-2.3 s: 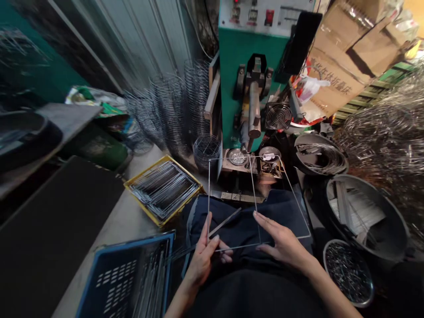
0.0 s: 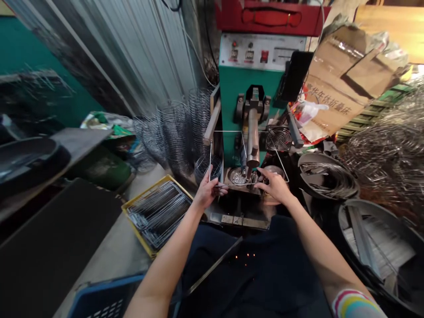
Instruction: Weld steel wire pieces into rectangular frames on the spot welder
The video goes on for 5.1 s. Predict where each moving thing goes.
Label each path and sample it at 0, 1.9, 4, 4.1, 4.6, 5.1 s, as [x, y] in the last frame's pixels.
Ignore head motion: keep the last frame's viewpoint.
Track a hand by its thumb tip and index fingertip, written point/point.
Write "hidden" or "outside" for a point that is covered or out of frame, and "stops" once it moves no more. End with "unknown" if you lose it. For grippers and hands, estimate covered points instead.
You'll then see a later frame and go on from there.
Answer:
rectangular steel wire frame: [246, 158] [242, 159] [255, 201] [258, 198] [260, 195] [247, 195]
short steel pin: hidden hidden [346, 245] [312, 220] [266, 201] [252, 194]
left hand: [219, 179]/[211, 168] [218, 181]/[208, 170] [245, 206]/[246, 209] [245, 206]/[246, 210] [250, 200]/[251, 204] [235, 212]/[238, 214]
right hand: [256, 185]/[257, 169] [275, 165]/[275, 167] [348, 252]/[343, 246] [319, 228]/[313, 221] [264, 207]/[264, 207] [254, 194]/[253, 199]

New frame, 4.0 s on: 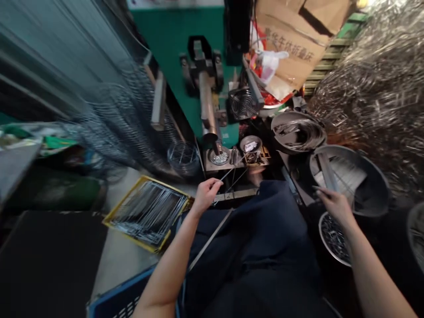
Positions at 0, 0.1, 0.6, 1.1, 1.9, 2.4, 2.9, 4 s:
rectangular steel wire frame: [231, 175] [233, 171] [235, 168] [220, 171] [212, 168] [211, 168] [210, 167] [218, 157]
short steel pin: [315, 187] [285, 176] [242, 172] [224, 170] [217, 165] [218, 162] [217, 161] [224, 155]
left hand: [221, 182]/[223, 185] [221, 183]/[223, 186] [226, 175]/[229, 179] [211, 191]/[216, 192] [205, 188]/[211, 187] [205, 186]/[210, 186] [203, 183]/[208, 184] [206, 171]/[210, 175]
right hand: [317, 193]/[313, 189] [291, 181]/[287, 177] [240, 178]/[242, 178] [225, 169]/[227, 174] [219, 164]/[222, 169] [218, 162]/[221, 167] [218, 160]/[222, 166] [225, 156]/[229, 162]

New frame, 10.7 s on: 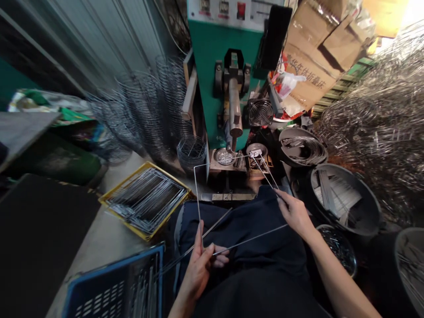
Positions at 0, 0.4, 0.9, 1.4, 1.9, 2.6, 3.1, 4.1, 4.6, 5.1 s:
rectangular steel wire frame: [240, 205] [252, 206] [245, 203] [247, 203] [246, 202] [246, 203] [246, 201] [245, 199] [241, 199] [232, 136]
straight steel crossbar wire: [270, 178] [237, 187] [239, 193] [234, 237] [249, 216] [243, 201] [245, 198] [245, 198] [244, 198] [232, 136]
left hand: [216, 243]/[201, 226] [224, 243]/[210, 227] [215, 245]/[202, 227] [218, 247]/[204, 228] [216, 244]/[203, 226] [215, 246]/[202, 226] [213, 247]/[200, 224] [210, 250]/[196, 226] [210, 247]/[197, 223] [206, 167]/[195, 154]
right hand: [280, 200]/[273, 190] [256, 209]/[248, 198] [257, 235]/[248, 212] [255, 269]/[241, 247] [261, 251]/[248, 223] [254, 248]/[240, 223] [258, 248]/[242, 222] [263, 246]/[243, 223] [257, 243]/[242, 220] [240, 167]/[239, 151]

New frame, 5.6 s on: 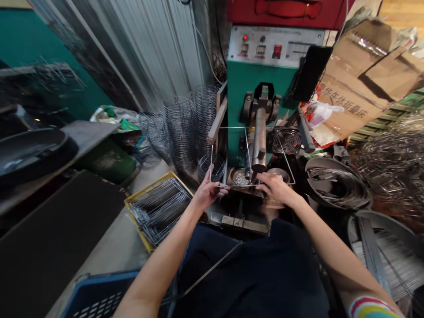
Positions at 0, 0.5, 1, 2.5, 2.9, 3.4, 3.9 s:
rectangular steel wire frame: [248, 157] [248, 157] [248, 159] [256, 199] [256, 202] [254, 201] [249, 197]
short steel pin: hidden hidden hidden hidden [338, 270] [269, 206] [254, 196]
left hand: [220, 183]/[213, 168] [220, 182]/[211, 167] [219, 184]/[211, 170] [235, 209]/[233, 206] [241, 208]/[240, 212] [236, 216]/[238, 219] [233, 215]/[236, 220]
right hand: [257, 186]/[252, 178] [256, 183]/[252, 180] [265, 182]/[265, 171] outside [340, 277]/[339, 281] [269, 209]/[269, 218] [255, 197]/[250, 202]

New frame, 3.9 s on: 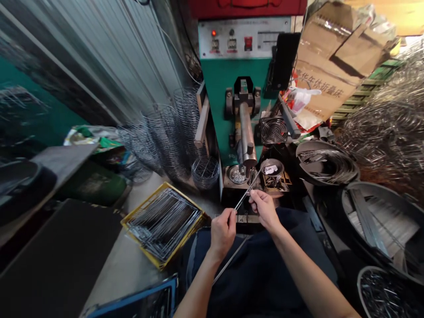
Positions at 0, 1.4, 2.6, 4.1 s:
rectangular steel wire frame: [246, 192] [241, 188] [247, 182] hidden
short steel pin: [250, 190] [246, 181] [251, 181] hidden
left hand: [234, 213]/[238, 217] [231, 205]/[235, 208] [233, 192]/[235, 196] [166, 267]/[164, 273]
right hand: [251, 191]/[248, 196] [247, 184]/[246, 189] [253, 181]/[252, 190] [255, 258]/[254, 257]

